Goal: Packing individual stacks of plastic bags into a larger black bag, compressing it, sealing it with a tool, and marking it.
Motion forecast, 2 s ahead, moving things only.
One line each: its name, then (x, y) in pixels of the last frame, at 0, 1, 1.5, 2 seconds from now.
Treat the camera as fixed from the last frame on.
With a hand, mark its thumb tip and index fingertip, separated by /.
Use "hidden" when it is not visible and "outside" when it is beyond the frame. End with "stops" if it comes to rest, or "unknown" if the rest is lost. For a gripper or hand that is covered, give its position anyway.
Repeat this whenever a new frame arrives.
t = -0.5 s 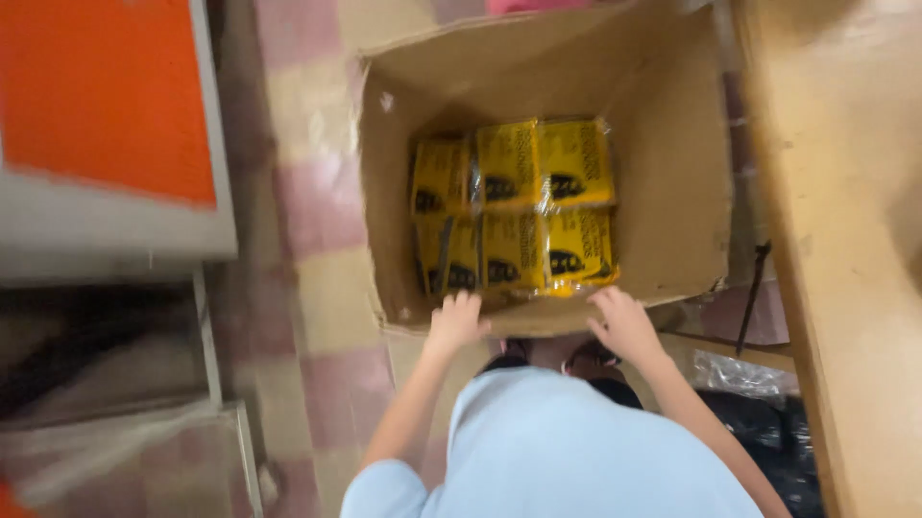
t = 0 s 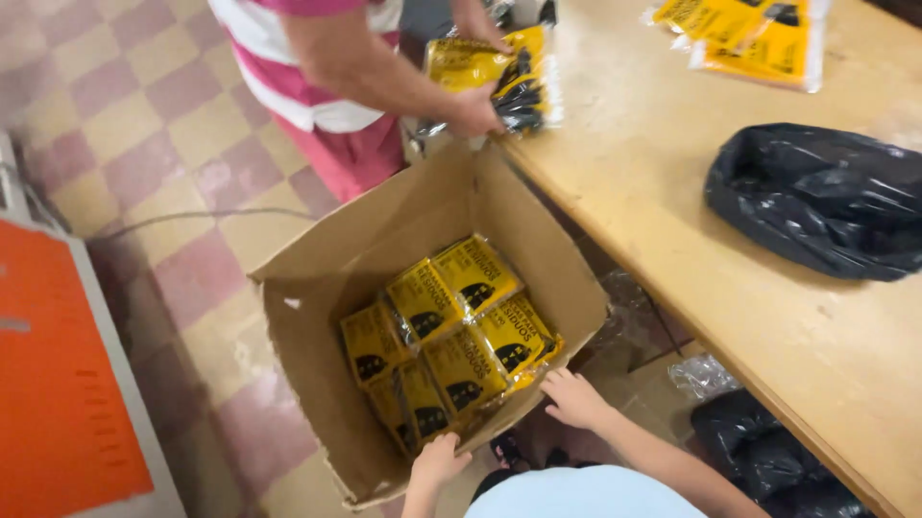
right hand: (548, 409)/(543, 389) (496, 401)/(501, 394) (443, 426)/(452, 419) (456, 415)/(464, 410)

